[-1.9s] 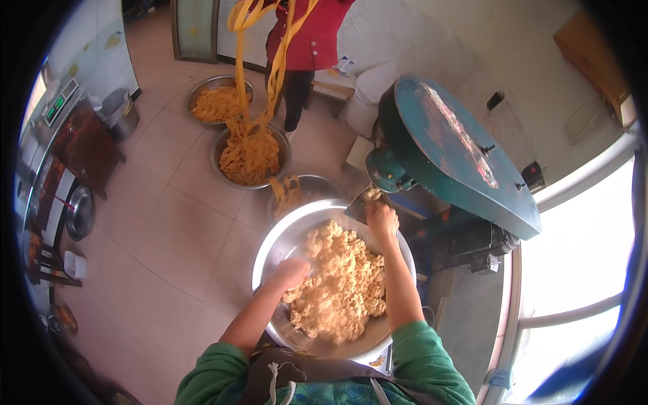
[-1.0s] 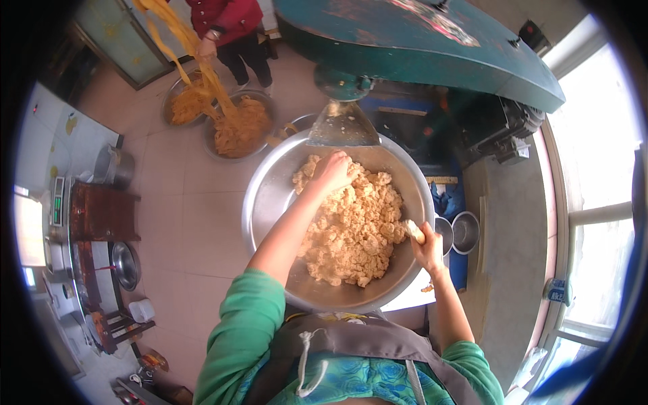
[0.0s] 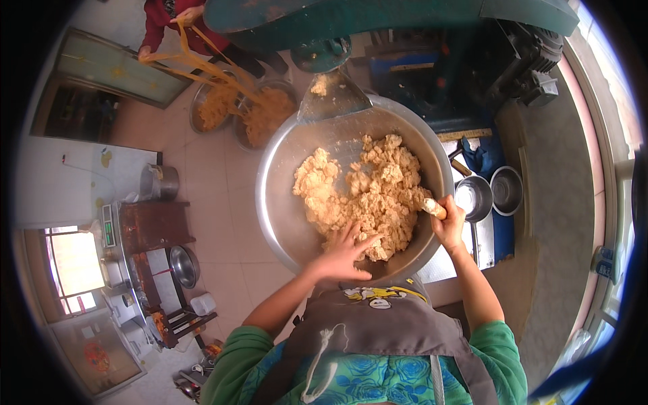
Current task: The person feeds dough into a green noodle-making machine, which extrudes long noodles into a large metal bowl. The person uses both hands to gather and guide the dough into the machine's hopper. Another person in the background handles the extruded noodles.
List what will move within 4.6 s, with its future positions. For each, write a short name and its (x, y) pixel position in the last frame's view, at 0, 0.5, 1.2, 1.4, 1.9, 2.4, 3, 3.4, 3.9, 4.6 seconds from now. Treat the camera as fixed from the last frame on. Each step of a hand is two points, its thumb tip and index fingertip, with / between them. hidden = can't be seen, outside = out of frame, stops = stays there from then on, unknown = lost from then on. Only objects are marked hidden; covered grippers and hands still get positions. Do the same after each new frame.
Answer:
short wooden stick: (435, 210) (434, 204) (436, 203) (434, 201) (432, 203) (431, 205) (400, 139) (346, 91) (341, 98) (348, 90)
crumbly yellow dough: (367, 200) (366, 202) (361, 201) (361, 200) (360, 204) (350, 199) (362, 193) (358, 197) stops
left hand: (369, 267)/(376, 237) (389, 190)/(372, 188) (368, 238)/(388, 214) (365, 235)/(385, 214) (338, 233)/(332, 202) (330, 163)/(306, 137) (345, 124)/(323, 108) (345, 140)/(328, 122) (351, 122)/(327, 102) (355, 128)/(339, 103)
right hand: (435, 210)/(439, 206) (434, 205)/(438, 203) (434, 204)/(440, 203) (432, 201)/(438, 201) (432, 204)/(438, 203) (433, 205)/(438, 204) (406, 156)/(410, 132) (348, 97)/(353, 97) (337, 102)/(346, 99) (352, 93)/(368, 86)

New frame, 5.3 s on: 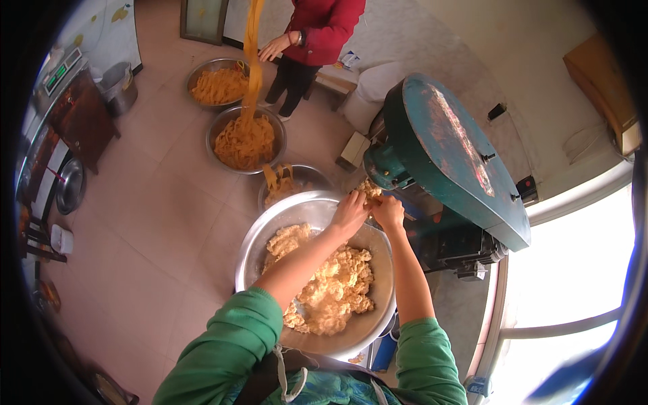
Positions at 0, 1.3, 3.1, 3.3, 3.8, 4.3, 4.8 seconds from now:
short wooden stick: (375, 200) (378, 193) (373, 201) (376, 196) (373, 196) (369, 207) (362, 209)
left hand: (356, 215)/(366, 206) (312, 272)/(309, 270) (304, 263)/(299, 263) (306, 257)/(299, 258) (301, 259)/(295, 257) (294, 254)/(290, 252) (296, 254)/(291, 251)
right hand: (372, 202)/(373, 199) (375, 199)/(383, 192) (373, 202)/(374, 206) (371, 203)/(374, 202) (368, 203)/(373, 205) (369, 213)/(373, 220) (365, 211)/(366, 219)

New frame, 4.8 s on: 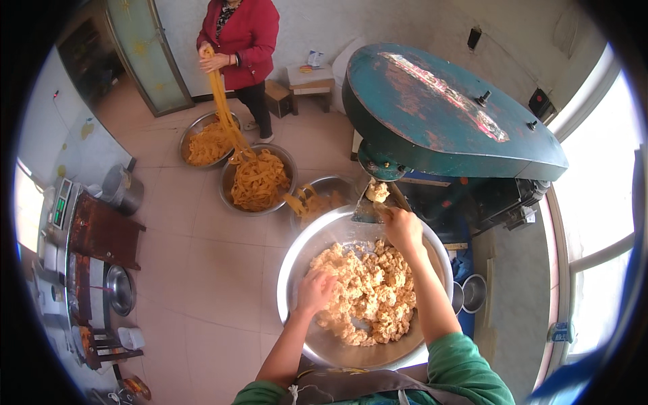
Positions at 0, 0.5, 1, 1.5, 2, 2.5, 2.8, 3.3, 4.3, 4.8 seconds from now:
short wooden stick: (382, 209) (385, 189) (381, 187) (437, 281) (432, 295) (435, 291) (436, 290) (439, 288) (438, 286) (435, 238)
crumbly yellow dough: (362, 293) (362, 293) (362, 293) (370, 291) (362, 298) (359, 296) (354, 302) (368, 305) (374, 303) (375, 302)
left hand: (335, 278)/(331, 277) (333, 278)/(329, 276) (327, 273)/(322, 271) (373, 241)/(360, 241) (408, 273)/(403, 282) (367, 346)/(375, 330) (314, 254)/(308, 266) (397, 297)/(378, 291) (366, 303)/(372, 272) (375, 222)/(376, 186)
right hand: (386, 210)/(391, 216) (384, 198)/(388, 202) (378, 191)/(385, 195) (431, 292)/(442, 282) (425, 302)/(437, 294) (430, 298)/(440, 292) (431, 296)/(440, 291) (435, 293)/(443, 289) (435, 291)/(442, 289) (435, 246)/(438, 232)

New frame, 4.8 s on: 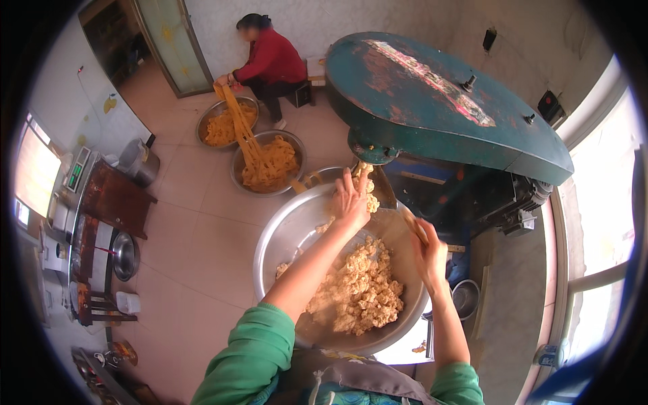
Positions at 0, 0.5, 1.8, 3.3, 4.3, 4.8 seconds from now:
short wooden stick: (416, 227) (381, 173) (386, 177) (383, 181) (385, 186) (389, 175)
left hand: (360, 205)/(363, 169) (359, 222)/(367, 193) (366, 218)/(368, 197) (320, 252)/(322, 251) (333, 261)/(333, 257) (335, 269)/(336, 263)
right hand: (416, 236)/(420, 221) (384, 176)/(385, 176) (384, 181)/(389, 174) (380, 181)/(387, 179) (386, 197)/(385, 181) (386, 180)/(392, 183)

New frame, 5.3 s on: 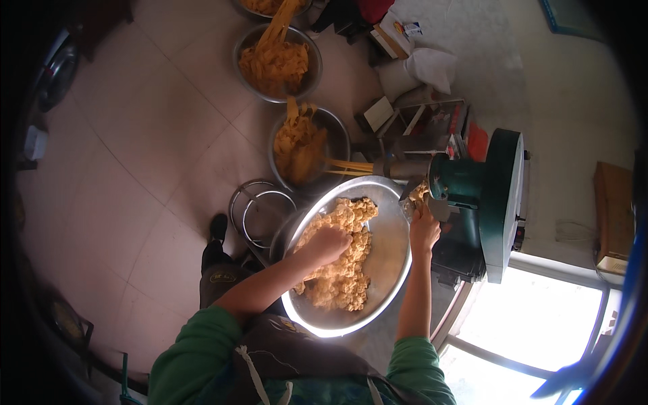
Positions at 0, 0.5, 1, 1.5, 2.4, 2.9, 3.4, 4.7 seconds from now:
short wooden stick: (420, 206) (419, 195) (417, 196) (413, 194) (412, 196) (410, 187) (409, 192) (405, 192)
left hand: (338, 248)/(338, 245) (328, 245)/(330, 242) (323, 235)/(324, 234) (322, 230)/(320, 233) (325, 228)/(321, 228) (322, 225)/(321, 223) (323, 226)/(322, 224) (320, 222)/(320, 218)
right hand: (418, 210)/(423, 202) (415, 200)/(420, 196) (412, 200)/(415, 203) (407, 199)/(413, 193) (408, 201)/(409, 198) (408, 192)/(410, 190) (405, 198)/(405, 197) (403, 200)/(401, 201)

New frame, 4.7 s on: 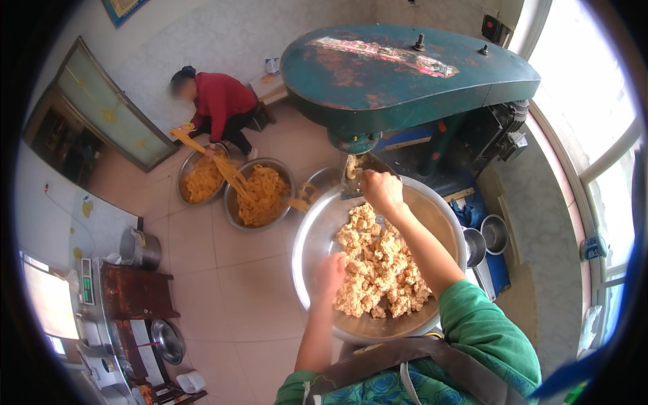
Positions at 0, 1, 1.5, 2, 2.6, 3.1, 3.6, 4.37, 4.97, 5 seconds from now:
short wooden stick: (359, 173) (375, 156) (455, 233) (452, 229) (453, 228) (454, 225) (453, 226) (412, 189) (378, 162) (382, 165)
left hand: (342, 260)/(341, 258) (339, 247)/(331, 243) (413, 219)/(406, 227) (419, 306)/(432, 280) (415, 314)/(437, 291) (374, 260)/(360, 234) (380, 250)/(366, 222) (370, 186)/(345, 155) (366, 183)/(357, 163) (368, 184)/(355, 164)
right hand: (364, 179)/(368, 179) (380, 165)/(382, 159) (453, 242)/(459, 227) (452, 238)/(456, 221) (453, 237)/(457, 222) (453, 233)/(458, 218) (453, 235)/(457, 220) (419, 198)/(418, 183) (375, 164)/(381, 163) (378, 166)/(385, 166)

